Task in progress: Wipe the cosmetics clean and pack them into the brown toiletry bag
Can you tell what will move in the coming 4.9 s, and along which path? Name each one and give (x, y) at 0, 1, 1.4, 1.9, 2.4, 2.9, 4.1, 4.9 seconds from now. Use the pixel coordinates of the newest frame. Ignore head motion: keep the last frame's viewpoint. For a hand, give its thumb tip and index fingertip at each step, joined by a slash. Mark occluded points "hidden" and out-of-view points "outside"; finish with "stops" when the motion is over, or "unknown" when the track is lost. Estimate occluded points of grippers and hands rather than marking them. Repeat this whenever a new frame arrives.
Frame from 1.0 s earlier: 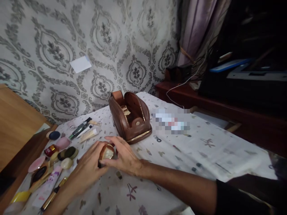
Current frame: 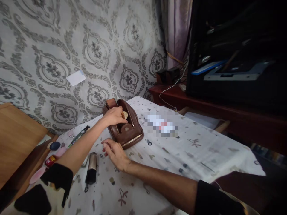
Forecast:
frosted jar with gold lid: (124, 115) (124, 121) (123, 123) (122, 124) (121, 125) (119, 127) hidden hidden
white cleaning wipe: (85, 162) (85, 162) (85, 162) (85, 162) (85, 162) (85, 162) (67, 177) (79, 176)
foundation bottle with black cap: (92, 168) (92, 168) (92, 168) (92, 168) (92, 168) (92, 168) (93, 160) (89, 158)
left hand: (126, 122)/(121, 116) (124, 125)/(123, 120) (121, 123)/(121, 117) (124, 124)/(126, 122) (126, 124)/(126, 120) (86, 137)/(90, 137) (59, 162)/(66, 160) (80, 162)/(77, 158)
right hand: (103, 144)/(100, 146) (105, 146)/(103, 151) (103, 154)/(105, 160) (102, 156)/(106, 163) (102, 156)/(107, 162) (102, 157)/(105, 164) (95, 166)/(88, 159) (89, 166)/(88, 164)

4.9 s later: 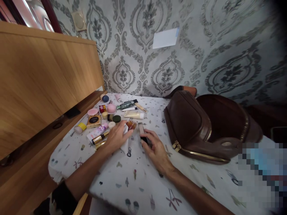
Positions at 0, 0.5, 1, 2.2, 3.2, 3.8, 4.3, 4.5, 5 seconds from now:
white cleaning wipe: (125, 139) (126, 143) (128, 143) (131, 133) (113, 125) (103, 121) (147, 146) (143, 139) (161, 150)
round powder jar with pink lid: (93, 112) (93, 112) (93, 112) (93, 112) (101, 109) (107, 107) (155, 136) (154, 137) (153, 138)
left hand: (131, 129)/(129, 123) (125, 126)/(128, 125) (127, 126)/(128, 123) (133, 136)/(136, 126) unknown
right hand: (142, 140)/(139, 137) (142, 144)/(139, 133) (143, 145)/(142, 130) (144, 146)/(140, 131) (143, 145)/(140, 131) (145, 136)/(142, 132) (163, 133)/(153, 132) (163, 132)/(151, 132) (163, 138)/(150, 130)

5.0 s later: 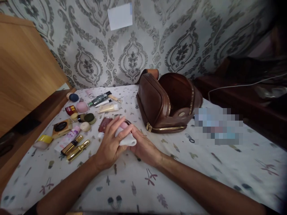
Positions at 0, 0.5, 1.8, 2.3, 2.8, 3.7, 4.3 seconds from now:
white cleaning wipe: (127, 139) (109, 132) (109, 133) (110, 133) (111, 135) (114, 136) (113, 134)
round powder jar with pink lid: (124, 128) (119, 137) (118, 137) (117, 147) (121, 138) stops
left hand: (128, 141)/(133, 125) (110, 125)/(115, 118) (111, 121)/(116, 125) (108, 123)/(119, 119) (115, 136)/(117, 114) (127, 144)/(122, 123) (128, 152)/(118, 116)
right hand: (130, 126)/(120, 121) (124, 136)/(118, 124) (123, 137)/(118, 132) (119, 142)/(114, 137) (124, 133)/(121, 132) (126, 130)/(121, 133) (124, 133)/(121, 132)

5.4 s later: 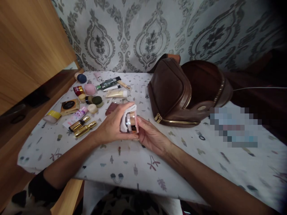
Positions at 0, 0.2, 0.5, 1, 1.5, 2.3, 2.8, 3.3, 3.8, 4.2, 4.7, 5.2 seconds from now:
white cleaning wipe: (126, 118) (124, 119) (124, 120) (126, 119) (122, 119) (131, 117) (129, 115) (128, 118) (121, 117) (122, 118) (122, 127) (116, 122)
round powder jar with pink lid: (132, 122) (131, 122) (132, 124) (132, 122) (132, 121) (143, 112) (144, 113) (143, 115) (134, 123) (140, 114) (139, 112) (130, 125)
left hand: (138, 140)/(135, 102) (138, 138)/(135, 103) (137, 132)/(136, 108) (138, 140)/(137, 103) (136, 131)/(135, 106) (132, 125)/(144, 124) (129, 124)/(136, 129) (131, 122)/(135, 113) (127, 112)/(129, 108) (128, 113)/(131, 109) (131, 116)/(131, 109) (124, 109)/(126, 107)
right hand: (136, 118)/(131, 118) (136, 118)/(130, 121) (136, 117)/(129, 119) (136, 115)/(127, 126) (137, 116)/(131, 121) (148, 107)/(136, 109) (151, 108)/(136, 112) (148, 110)/(139, 112) (139, 124)/(132, 124) (144, 115)/(141, 110) (136, 121)/(142, 102) (130, 138)/(126, 111)

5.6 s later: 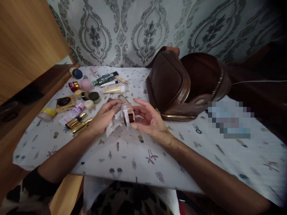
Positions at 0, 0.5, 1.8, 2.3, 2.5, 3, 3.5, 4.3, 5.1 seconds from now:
white cleaning wipe: (114, 123) (115, 124) (125, 110) (122, 108) (129, 107) (143, 108) (143, 108) (143, 108) hidden
round powder jar with pink lid: (128, 115) (131, 112) (136, 113) (140, 106) (142, 104) (149, 96) (184, 42) (187, 68) hidden
left hand: (124, 103)/(125, 106) (127, 107)/(130, 103) (118, 111)/(123, 118) (121, 108)/(127, 98) (128, 110)/(131, 96) (148, 106)/(148, 84) (191, 59)/(185, 26) (184, 74)/(191, 64) unknown
right hand: (130, 126)/(132, 100) (128, 124)/(137, 97) (131, 127)/(132, 104) (151, 101)/(132, 104) (154, 95)/(132, 103) (165, 94)/(145, 96) (188, 95)/(154, 89) (155, 106)/(138, 105) (148, 112)/(136, 109)

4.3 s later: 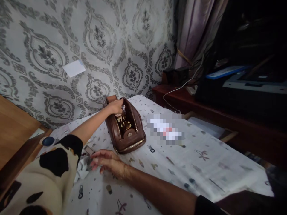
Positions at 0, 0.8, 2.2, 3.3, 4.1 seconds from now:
right hand: (92, 160)/(91, 158) (90, 167)/(90, 163) (90, 172)/(88, 166) stops

